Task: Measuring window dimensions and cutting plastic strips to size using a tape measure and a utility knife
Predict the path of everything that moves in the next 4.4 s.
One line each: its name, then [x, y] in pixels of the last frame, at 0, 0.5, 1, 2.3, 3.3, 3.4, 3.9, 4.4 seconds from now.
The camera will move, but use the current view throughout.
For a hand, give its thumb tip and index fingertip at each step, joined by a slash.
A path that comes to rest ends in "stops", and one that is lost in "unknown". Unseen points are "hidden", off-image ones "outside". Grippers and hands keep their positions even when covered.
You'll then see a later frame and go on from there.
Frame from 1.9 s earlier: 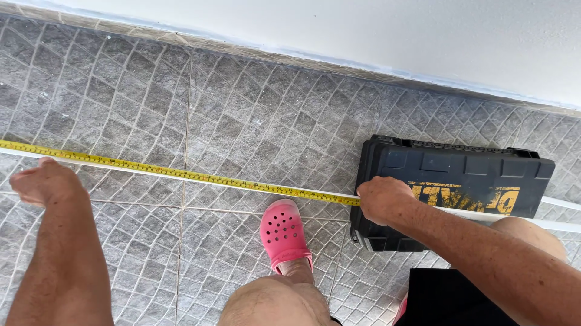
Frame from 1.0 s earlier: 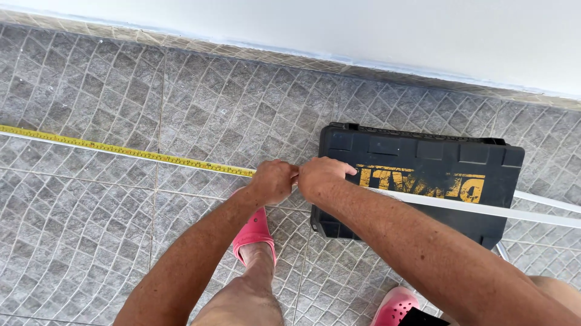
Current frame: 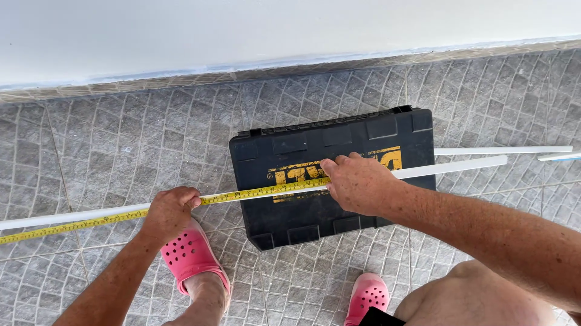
yellow tape measure: [213, 199] [225, 200] [250, 196] [314, 185] stops
long white plastic strip: [263, 195] [263, 193] [276, 196] [312, 183] stops
left hand: [201, 197]/[197, 205] [196, 198]/[195, 206] [186, 201]/[187, 208] [178, 202]/[181, 205] stops
right hand: [326, 184]/[328, 167] [392, 172]/[395, 170] [435, 170]/[435, 163] [502, 158]/[489, 149] [511, 153]/[495, 153] [512, 155]/[492, 153] [509, 154]/[490, 152] [506, 152]/[488, 151]

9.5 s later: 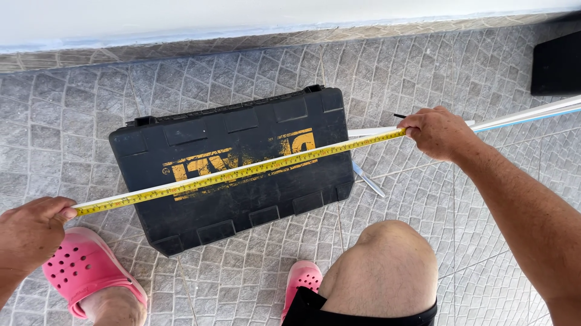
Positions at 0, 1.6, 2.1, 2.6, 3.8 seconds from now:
yellow tape measure: [236, 174] [134, 193] [131, 192] [149, 198] [204, 198]
long white plastic strip: [241, 168] [136, 187] [133, 186] [158, 188] [200, 171]
thin black pencil: [399, 116] hidden hidden hidden [375, 157]
left hand: [67, 207]/[73, 209] [97, 199]/[95, 205] [103, 198]/[102, 203] [82, 208]/[78, 214] [76, 199]/[70, 202]

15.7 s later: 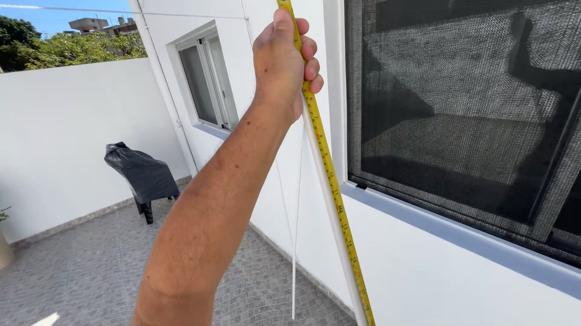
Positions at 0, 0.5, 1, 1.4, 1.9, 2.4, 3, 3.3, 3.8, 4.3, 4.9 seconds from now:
yellow tape measure: [331, 177] [324, 231] [319, 267] [316, 288] [274, 285] outside outside outside outside outside outside
long white plastic strip: [327, 190] [321, 243] [317, 278] [314, 298] [272, 292] outside outside outside outside outside outside

